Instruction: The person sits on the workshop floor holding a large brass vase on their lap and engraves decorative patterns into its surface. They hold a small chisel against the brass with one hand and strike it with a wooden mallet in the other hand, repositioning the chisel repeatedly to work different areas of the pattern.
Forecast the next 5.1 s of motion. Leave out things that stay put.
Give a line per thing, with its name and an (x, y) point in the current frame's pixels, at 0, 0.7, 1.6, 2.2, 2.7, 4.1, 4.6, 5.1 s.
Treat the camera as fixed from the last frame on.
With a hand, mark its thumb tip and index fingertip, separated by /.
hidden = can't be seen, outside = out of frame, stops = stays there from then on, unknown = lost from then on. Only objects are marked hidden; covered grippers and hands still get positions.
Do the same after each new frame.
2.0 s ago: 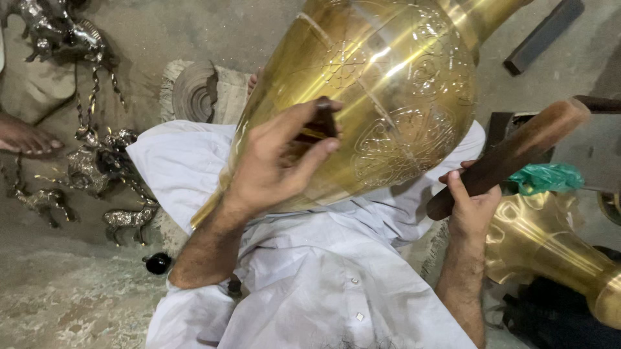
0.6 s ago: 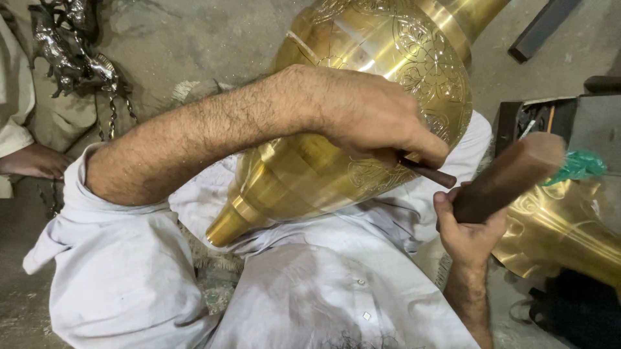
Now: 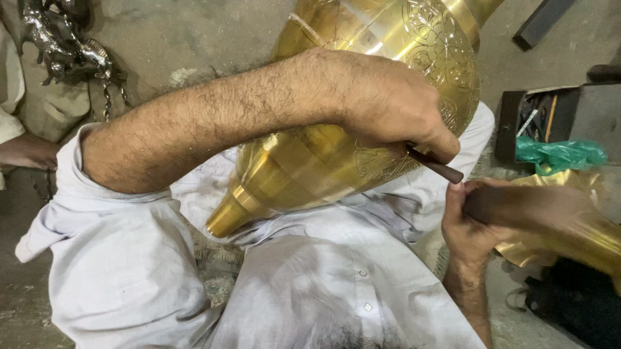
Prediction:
small metal chisel: (432, 165) (426, 125) (344, 104) (386, 141) (358, 105) (334, 120) (393, 118) (405, 125)
wooden mallet stick: (529, 208) (528, 143) (456, 26) (504, 124) (502, 148) (478, 145) (487, 124) (495, 120)
left hand: (404, 161)/(430, 157) (397, 144)/(433, 118) (362, 129)/(345, 97) (374, 160)/(390, 119) (351, 132)/(365, 92) (338, 141)/(338, 106) (376, 138)/(400, 102) (385, 143)/(415, 110)
right hand: (455, 185)/(483, 181) (494, 167)/(532, 148) (503, 71)/outside (450, 162)/(462, 161) (449, 169)/(464, 165) (439, 156)/(446, 157) (445, 157)/(460, 150) (511, 143)/(553, 128)

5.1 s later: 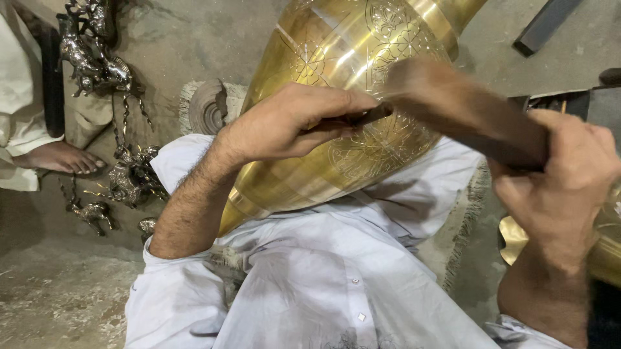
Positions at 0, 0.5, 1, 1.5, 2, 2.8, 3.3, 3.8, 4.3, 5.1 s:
small metal chisel: (371, 116) (230, 72) (436, 305) (511, 332) (225, 118) (209, 113) (206, 109) (200, 100) (199, 104) (212, 130)
wooden mallet stick: (471, 114) (524, 146) hidden hidden hidden hidden hidden hidden hidden hidden
left hand: (353, 135)/(378, 101) (248, 93)/(233, 59) (415, 309)/(441, 323) (435, 272)/(477, 281) (233, 129)/(217, 102) (224, 126)/(203, 101) (220, 121)/(200, 97) (215, 114)/(198, 88) (206, 95)/(212, 92) (220, 126)/(226, 125)
right hand: (490, 138)/(527, 119) (479, 165)/(517, 160) (426, 195)/(453, 198) (425, 200)/(452, 199) (438, 198)/(459, 197) (488, 197)/(489, 187) (500, 180)/(495, 177) (496, 150)/(500, 147) (489, 114)/(487, 105) (484, 97)/(486, 86)

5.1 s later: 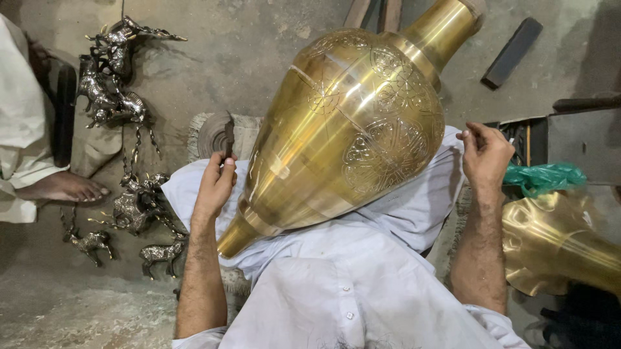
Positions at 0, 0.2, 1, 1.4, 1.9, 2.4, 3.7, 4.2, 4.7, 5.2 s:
small metal chisel: (228, 155) (223, 168) (214, 211) hidden hidden hidden hidden hidden (181, 216) (174, 215)
left hand: (236, 151)/(240, 150) (241, 161)/(240, 163) (233, 208)/(230, 212) (248, 244)/(234, 206) (245, 256)/(225, 224) (243, 261)/(221, 228) (240, 263)/(218, 246) (240, 258)/(217, 239) (203, 210)/(185, 206) (187, 207)/(176, 206)
right hand: (465, 122)/(466, 113) (464, 119)/(463, 100) (442, 87)/(443, 79) (477, 28)/(452, 33) (447, 59)/(457, 49) (479, 11)/(444, 21) outside outside (467, 145)/(483, 137) (426, 205)/(441, 202)

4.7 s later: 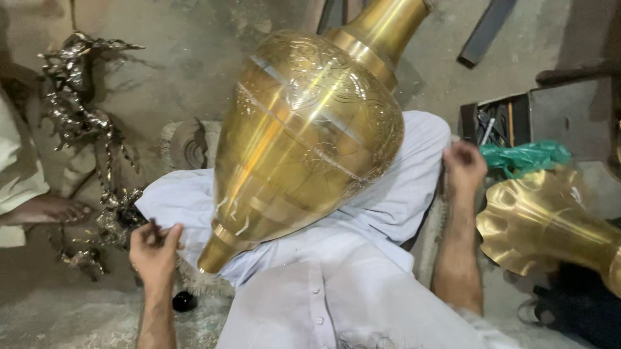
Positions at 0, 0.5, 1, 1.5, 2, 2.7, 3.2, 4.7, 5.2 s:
small metal chisel: (155, 233) (153, 231) (140, 220) (119, 198) (202, 136) (266, 95) (311, 82) (394, 78) (384, 79)
wooden mallet stick: hidden (429, 212) (424, 174) (432, 168) (427, 160) (428, 159) (467, 143) (486, 59) (472, 53)
left hand: (177, 225)/(159, 222) (164, 221)/(153, 221) (161, 204)/(148, 206) (134, 187)/(142, 186) (218, 149)/(215, 133) (271, 108)/(269, 84) (314, 106)/(317, 73) (376, 108)/(398, 68) (368, 109)/(391, 69)
right hand: (439, 134)/(456, 124) (405, 197)/(421, 193) (399, 171)/(409, 162) (395, 174)/(403, 164) (397, 161)/(406, 155) (397, 162)/(405, 155) (443, 164)/(450, 152) (446, 108)/(466, 80) (441, 103)/(464, 83)

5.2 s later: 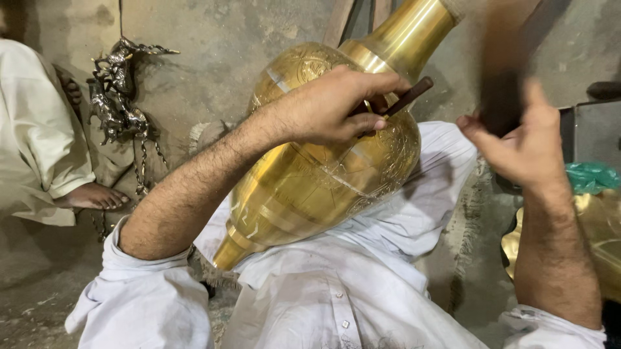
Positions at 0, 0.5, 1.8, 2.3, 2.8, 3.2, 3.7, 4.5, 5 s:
small metal chisel: (407, 99) (415, 100) (414, 101) (412, 105) (412, 109) (410, 108) (408, 110) (405, 114) (402, 115)
wooden mallet stick: (506, 70) (465, 82) (531, 45) (472, 81) (464, 77) (470, 83) (462, 77) (533, 52) (548, 50)
left hand: (388, 129)/(414, 89) (395, 126)/(416, 91) (393, 130)/(416, 91) (391, 134)/(419, 97) (388, 136)/(416, 101) (387, 138)/(417, 98) (385, 138)/(413, 104) (380, 141)/(420, 98) (380, 141)/(404, 106)
right hand: (469, 121)/(496, 101) (465, 121)/(491, 92) (463, 108)/(486, 87) (460, 112)/(483, 91) (459, 115)/(481, 91) (459, 115)/(482, 90) (456, 115)/(479, 88) (466, 111)/(489, 88) (471, 114)/(491, 92)

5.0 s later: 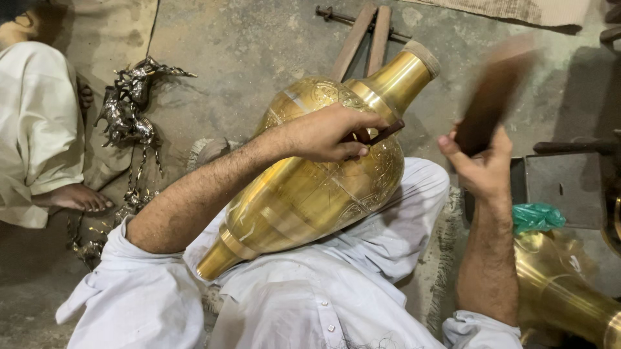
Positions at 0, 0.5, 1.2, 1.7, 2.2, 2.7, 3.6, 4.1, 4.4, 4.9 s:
small metal chisel: (385, 133) (385, 132) (383, 135) (379, 144) (383, 140) (382, 139) (379, 149) (370, 140) (349, 160) (345, 174)
wooden mallet stick: (493, 97) (488, 105) (462, 108) (485, 117) (513, 111) (518, 107) (481, 140) (496, 146) (445, 167) (423, 173)
left hand: (367, 153)/(387, 127) (365, 153)/(386, 126) (363, 155)/(383, 128) (361, 161)/(384, 136) (363, 159)/(386, 134) (366, 160)/(386, 133) (361, 166)/(383, 142) (358, 159)/(378, 134) (337, 180)/(355, 152) (334, 187)/(353, 167)
right hand: (439, 142)/(454, 126) (442, 145)/(456, 127) (435, 146)/(452, 128) (443, 148)/(463, 130) (449, 148)/(473, 142) (461, 154)/(483, 139) (467, 164)/(486, 146) (460, 173)/(484, 166) (421, 197)/(439, 184) (426, 199)/(447, 180)

